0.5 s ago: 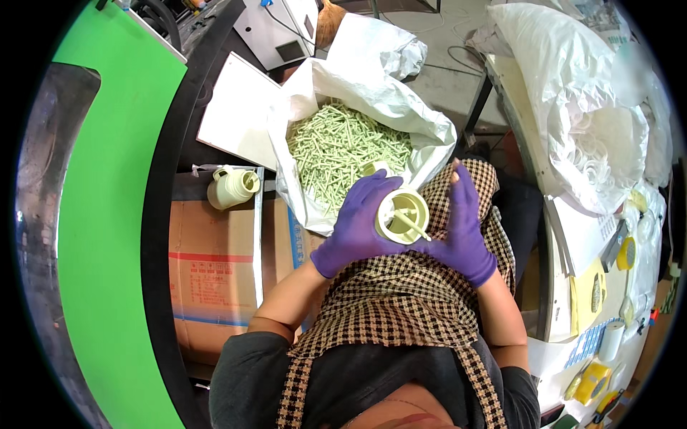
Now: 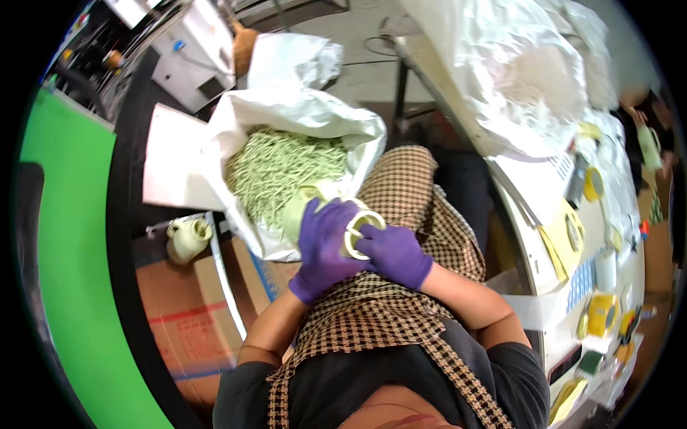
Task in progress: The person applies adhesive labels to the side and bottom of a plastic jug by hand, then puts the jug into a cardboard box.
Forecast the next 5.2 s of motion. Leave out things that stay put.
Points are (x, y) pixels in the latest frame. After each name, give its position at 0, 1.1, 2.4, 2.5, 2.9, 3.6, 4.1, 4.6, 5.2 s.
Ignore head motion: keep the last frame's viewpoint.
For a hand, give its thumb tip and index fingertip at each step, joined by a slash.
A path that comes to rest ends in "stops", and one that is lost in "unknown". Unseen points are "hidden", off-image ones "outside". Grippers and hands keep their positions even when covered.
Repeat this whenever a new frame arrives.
pale green plastic jug: (322, 218) (244, 160) (311, 211) (313, 209) (354, 186) (415, 203) (421, 204) stops
left hand: (376, 251)/(356, 211) (227, 181)/(168, 165) (366, 246)/(349, 193) (367, 250)/(357, 196) (384, 254)/(379, 215) (389, 279)/(408, 283) (391, 276)/(414, 284) (394, 278)/(415, 282) (397, 275)/(417, 281)
right hand: (362, 262)/(360, 247) (537, 127)/(544, 132) (360, 239)/(354, 233) (364, 242)/(359, 237) (388, 261)/(379, 246) (557, 296)/(564, 294) (558, 292)/(572, 286) (558, 300)/(564, 299) (559, 295)/(569, 290)

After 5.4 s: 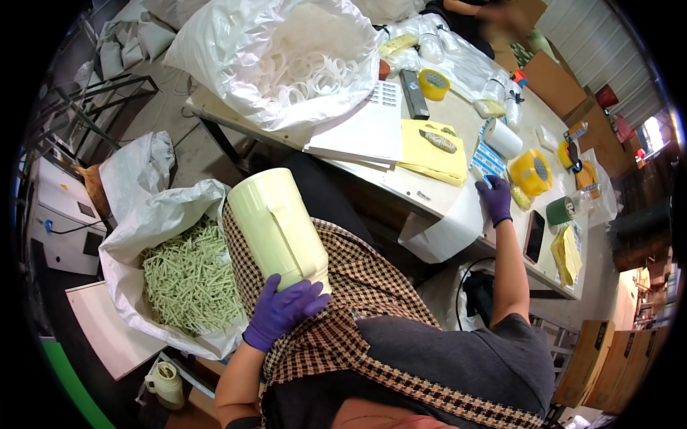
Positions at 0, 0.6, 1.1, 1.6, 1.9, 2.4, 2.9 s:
pale green plastic jug: (278, 230) (279, 229) (279, 230) (286, 231) (286, 232) (284, 231) (296, 259)
small blue and white barcode label: hidden hidden (496, 192) (283, 188) (280, 185) (275, 184) hidden
left hand: (307, 299)/(327, 294) (306, 298)/(326, 293) (304, 301)/(328, 295) (315, 301)/(337, 294) (312, 298)/(337, 294) (314, 302)/(337, 296) (306, 184)/(289, 140)
right hand: (477, 184)/(484, 178) (480, 192)/(488, 182) (488, 186)/(493, 183) (289, 178)/(290, 178) (279, 175)/(282, 178) (278, 174)/(290, 158) (334, 187)/(323, 142)

